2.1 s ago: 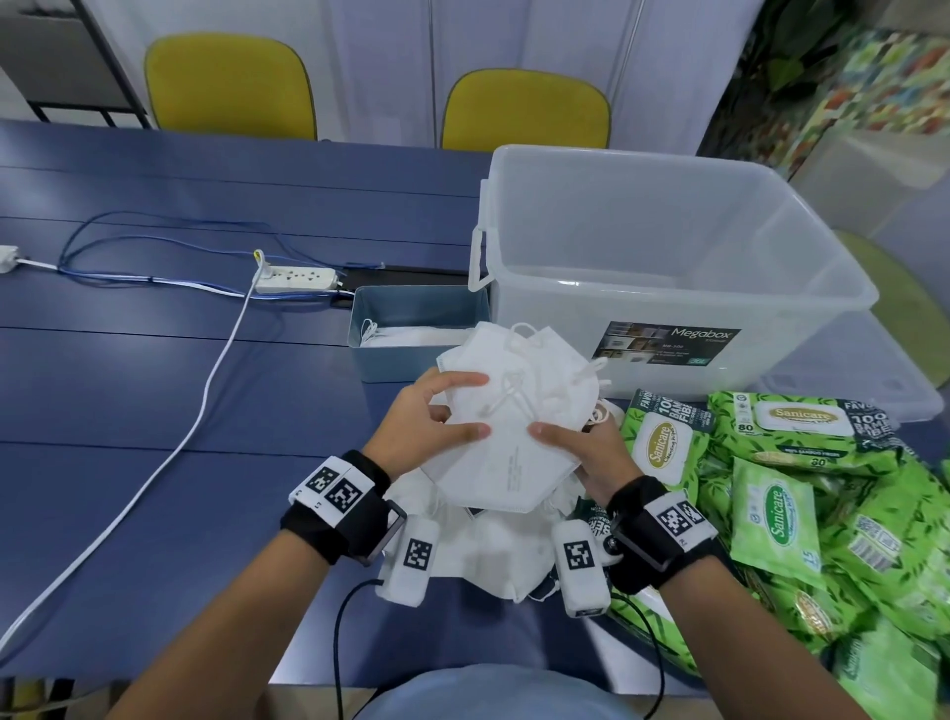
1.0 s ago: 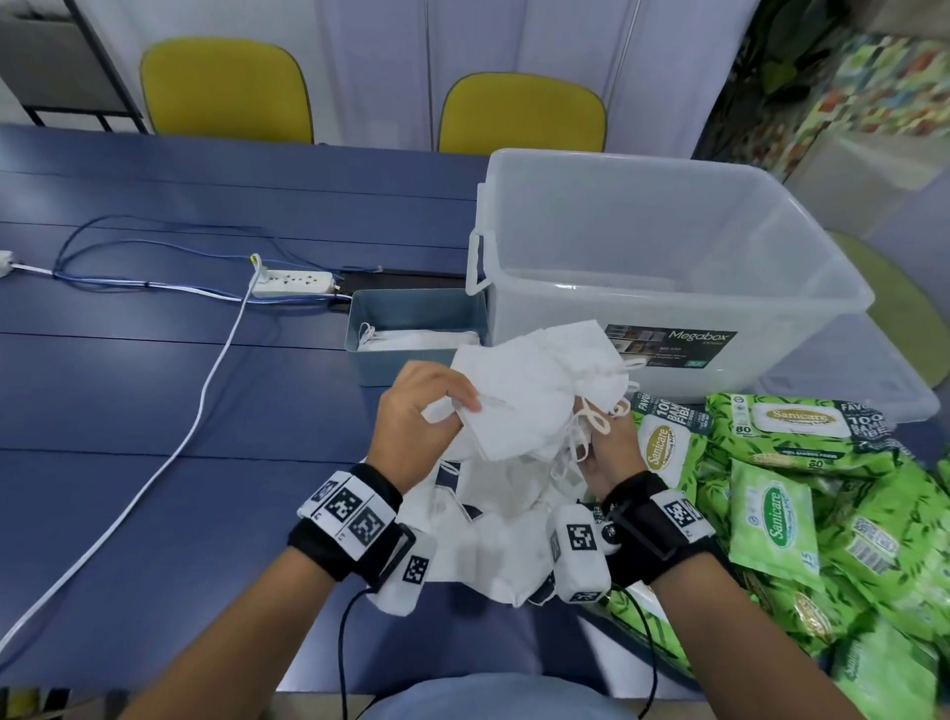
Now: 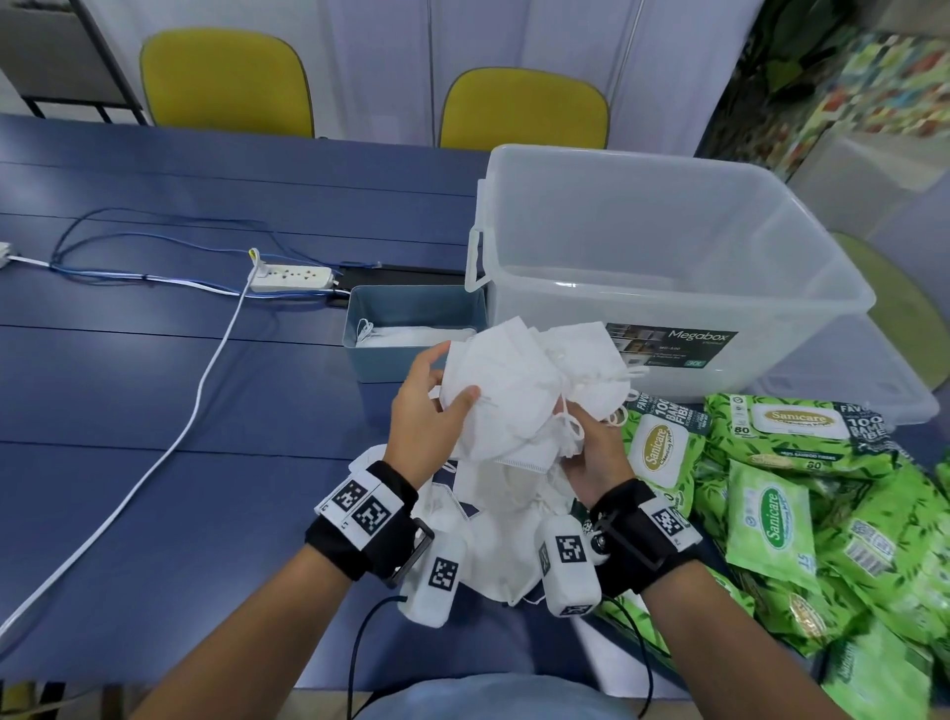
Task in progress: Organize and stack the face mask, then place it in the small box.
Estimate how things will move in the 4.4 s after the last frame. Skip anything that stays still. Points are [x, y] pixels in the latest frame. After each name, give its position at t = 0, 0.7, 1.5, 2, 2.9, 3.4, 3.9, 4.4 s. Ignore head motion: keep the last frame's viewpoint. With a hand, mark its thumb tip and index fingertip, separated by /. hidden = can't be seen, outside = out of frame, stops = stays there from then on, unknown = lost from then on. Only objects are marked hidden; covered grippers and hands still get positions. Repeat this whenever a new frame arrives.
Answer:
stack of white face masks: [534, 390] [530, 380] [522, 381] [508, 397] [481, 445] [486, 448] [484, 472] [476, 472]
left hand: [471, 385]/[450, 345] [446, 385]/[452, 380] [447, 399]/[471, 382] [477, 392]/[467, 370] [490, 490]/[454, 375] [491, 491]/[476, 412] [489, 503]/[488, 456] [485, 499]/[480, 463]
right hand: [549, 395]/[546, 385] [542, 392]/[564, 376] [562, 387]/[567, 370] [533, 397]/[542, 378] [496, 478]/[499, 378] [481, 504]/[509, 383] [471, 507]/[493, 407] [471, 491]/[477, 440]

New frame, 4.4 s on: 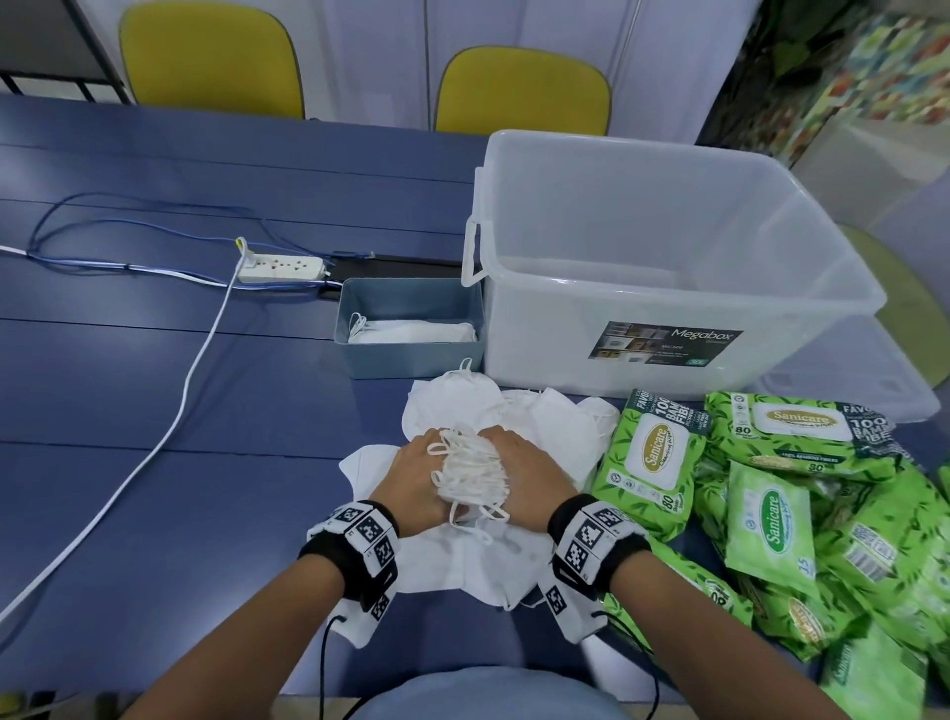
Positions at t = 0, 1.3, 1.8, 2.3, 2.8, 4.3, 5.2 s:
stack of white face masks: [472, 474] [582, 401] [534, 395] [544, 398] [509, 400] [495, 405] [559, 409]
white face mask: [450, 402] [438, 363] [459, 373] [421, 373] [471, 421] [454, 430] [455, 399]
left hand: [481, 502]/[476, 464] [429, 377]/[403, 358] [484, 407]/[450, 360] [428, 383]/[426, 370] [464, 417]/[475, 410] [446, 412]/[454, 408] [430, 428]/[430, 411]
right hand: [468, 494]/[473, 441] [563, 403]/[606, 394] [512, 401]/[569, 372] [541, 426]/[547, 401] [517, 402]/[569, 375] [507, 433]/[523, 386] [568, 421]/[587, 407]

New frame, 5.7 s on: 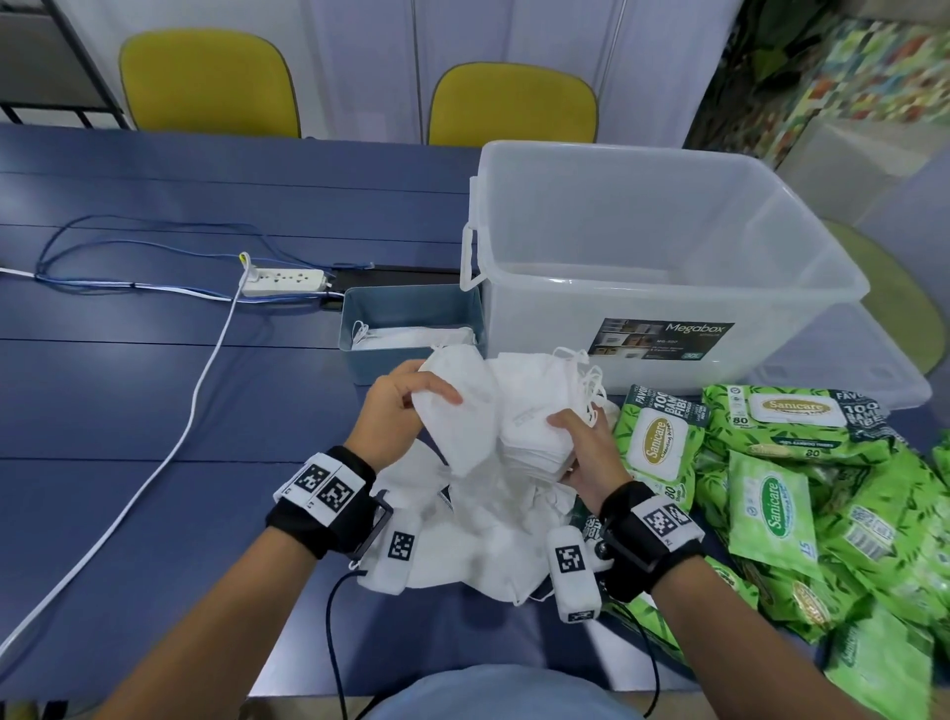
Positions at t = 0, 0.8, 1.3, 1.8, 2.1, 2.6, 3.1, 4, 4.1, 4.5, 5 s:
stack of white face masks: [540, 408] [532, 409] [519, 449] [521, 463] [507, 439] [484, 442] [469, 448] [661, 413] [666, 416] [680, 420] [626, 418]
white face mask: [460, 405] [485, 406] hidden hidden hidden hidden hidden hidden hidden hidden hidden
white face mask: hidden hidden hidden hidden hidden [566, 420] [566, 420] [544, 419] [547, 416] [548, 422] [491, 379]
left hand: [436, 413]/[461, 404] [463, 422]/[471, 363] [460, 425]/[518, 437] [473, 425]/[510, 449] [475, 425]/[509, 373] [482, 479]/[460, 417] [471, 480]/[450, 429] [561, 425]/[488, 412] [570, 420]/[487, 404] [539, 432]/[502, 406] [457, 379]/[456, 368]
right hand: [547, 421]/[559, 403] [545, 421]/[554, 394] [526, 416]/[509, 406] [519, 436]/[499, 430] [511, 471]/[517, 407] [492, 475]/[493, 418] [467, 494]/[465, 401] [647, 418]/[656, 403] [652, 419]/[662, 405] [667, 423]/[664, 415] [612, 419]/[617, 410]

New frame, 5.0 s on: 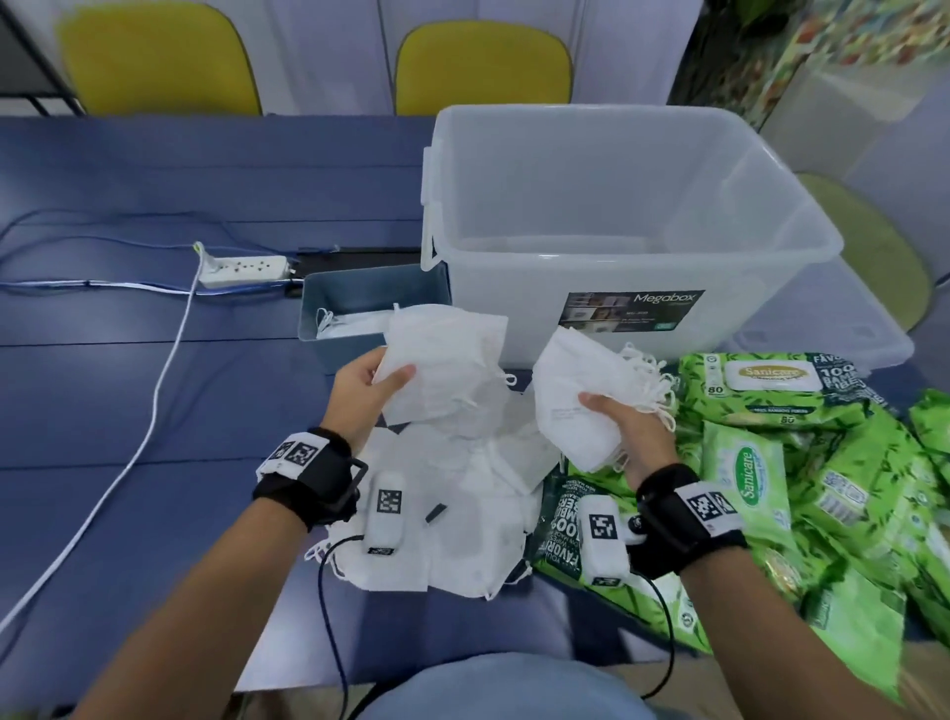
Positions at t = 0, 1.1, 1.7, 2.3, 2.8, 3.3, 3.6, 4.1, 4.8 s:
stack of white face masks: [594, 395] [519, 377] [504, 400] [490, 392] [517, 386] [493, 423] [484, 411] [480, 405] [467, 443]
white face mask: [444, 365] [414, 418] [463, 414] [470, 397] [413, 387] [459, 423] hidden hidden hidden
left hand: [416, 365]/[416, 353] [412, 376]/[373, 403] [475, 384]/[482, 387] [486, 417]/[441, 367] [421, 379]/[397, 360] [453, 390]/[471, 408] [482, 402]/[452, 326] [464, 389]/[441, 344] [461, 493]/[451, 397]
right hand: [578, 398]/[586, 387] [519, 370]/[535, 357] [510, 396]/[511, 396] [499, 376]/[492, 378] [528, 386]/[525, 384] [500, 403]/[496, 402] [509, 406]/[497, 405] [482, 396]/[477, 395] [470, 500]/[470, 384]

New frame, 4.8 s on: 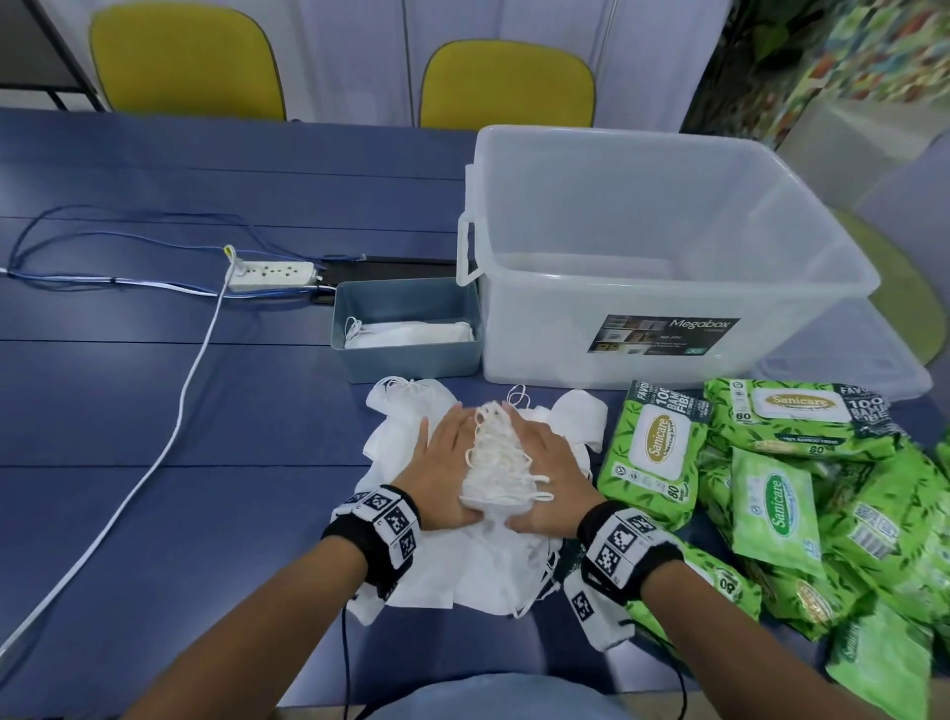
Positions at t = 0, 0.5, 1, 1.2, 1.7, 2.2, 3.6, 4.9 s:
stack of white face masks: [499, 460] [535, 409] [656, 407] [674, 408] [650, 410] [606, 410] [561, 413] [528, 464]
white face mask: hidden hidden [544, 440] [545, 437] [517, 414] [465, 333] [506, 406] hidden
left hand: [490, 510]/[481, 413] [518, 455]/[457, 368] [559, 450]/[500, 401] [557, 460]/[506, 412] [509, 392]/[495, 395] [453, 309]/[450, 312] [529, 440]/[467, 377] [520, 467]/[499, 406]
right hand: [501, 519]/[506, 402] [539, 455]/[547, 407] [640, 418]/[660, 410] [653, 418]/[673, 412] [634, 414]/[651, 400] [593, 407]/[618, 393] [562, 421]/[555, 419] [534, 471]/[518, 441]

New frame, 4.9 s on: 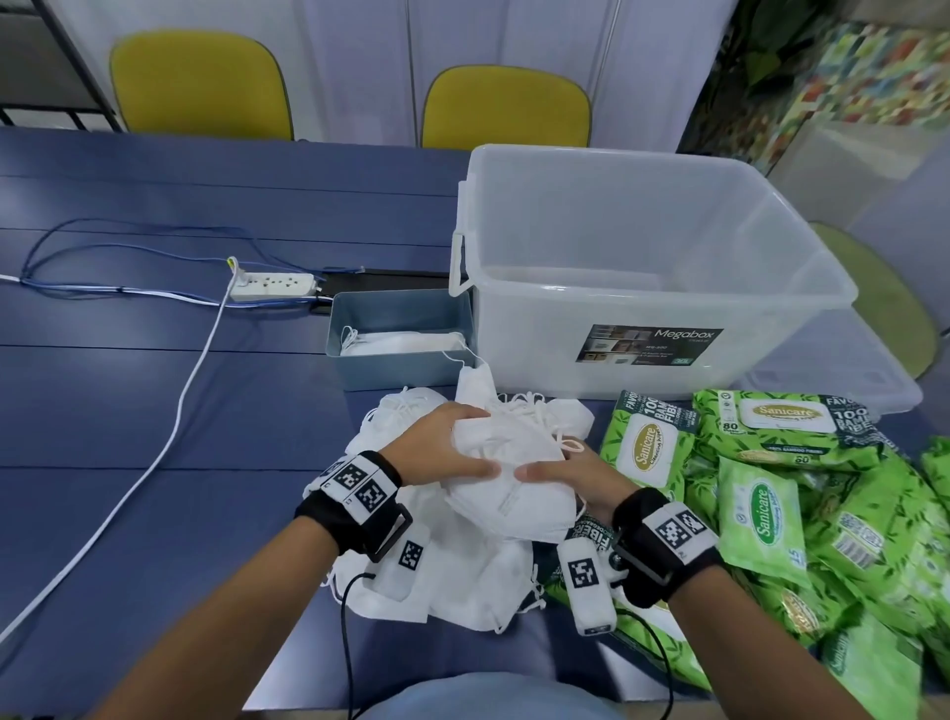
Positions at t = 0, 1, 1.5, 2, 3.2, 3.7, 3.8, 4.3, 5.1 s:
stack of white face masks: [512, 468] [569, 433] [559, 427] [548, 419] [500, 433] [501, 421] [496, 416] [486, 442] [482, 454]
white face mask: hidden [341, 422] [367, 361] [425, 367] hidden hidden hidden hidden hidden
left hand: [504, 471]/[487, 412] [358, 420]/[364, 431] [339, 376]/[343, 405] [393, 319]/[382, 350] [480, 429]/[466, 389] [481, 438]/[443, 362] [481, 454]/[440, 364] [465, 488]/[450, 397] [472, 493]/[473, 423]
right hand: [516, 472]/[503, 446] [579, 437]/[572, 423] [566, 431]/[560, 418] [549, 421]/[548, 412] [527, 421]/[512, 418] [502, 463]/[512, 416] [510, 460]/[516, 400] [492, 481]/[486, 422] [480, 486]/[482, 390]

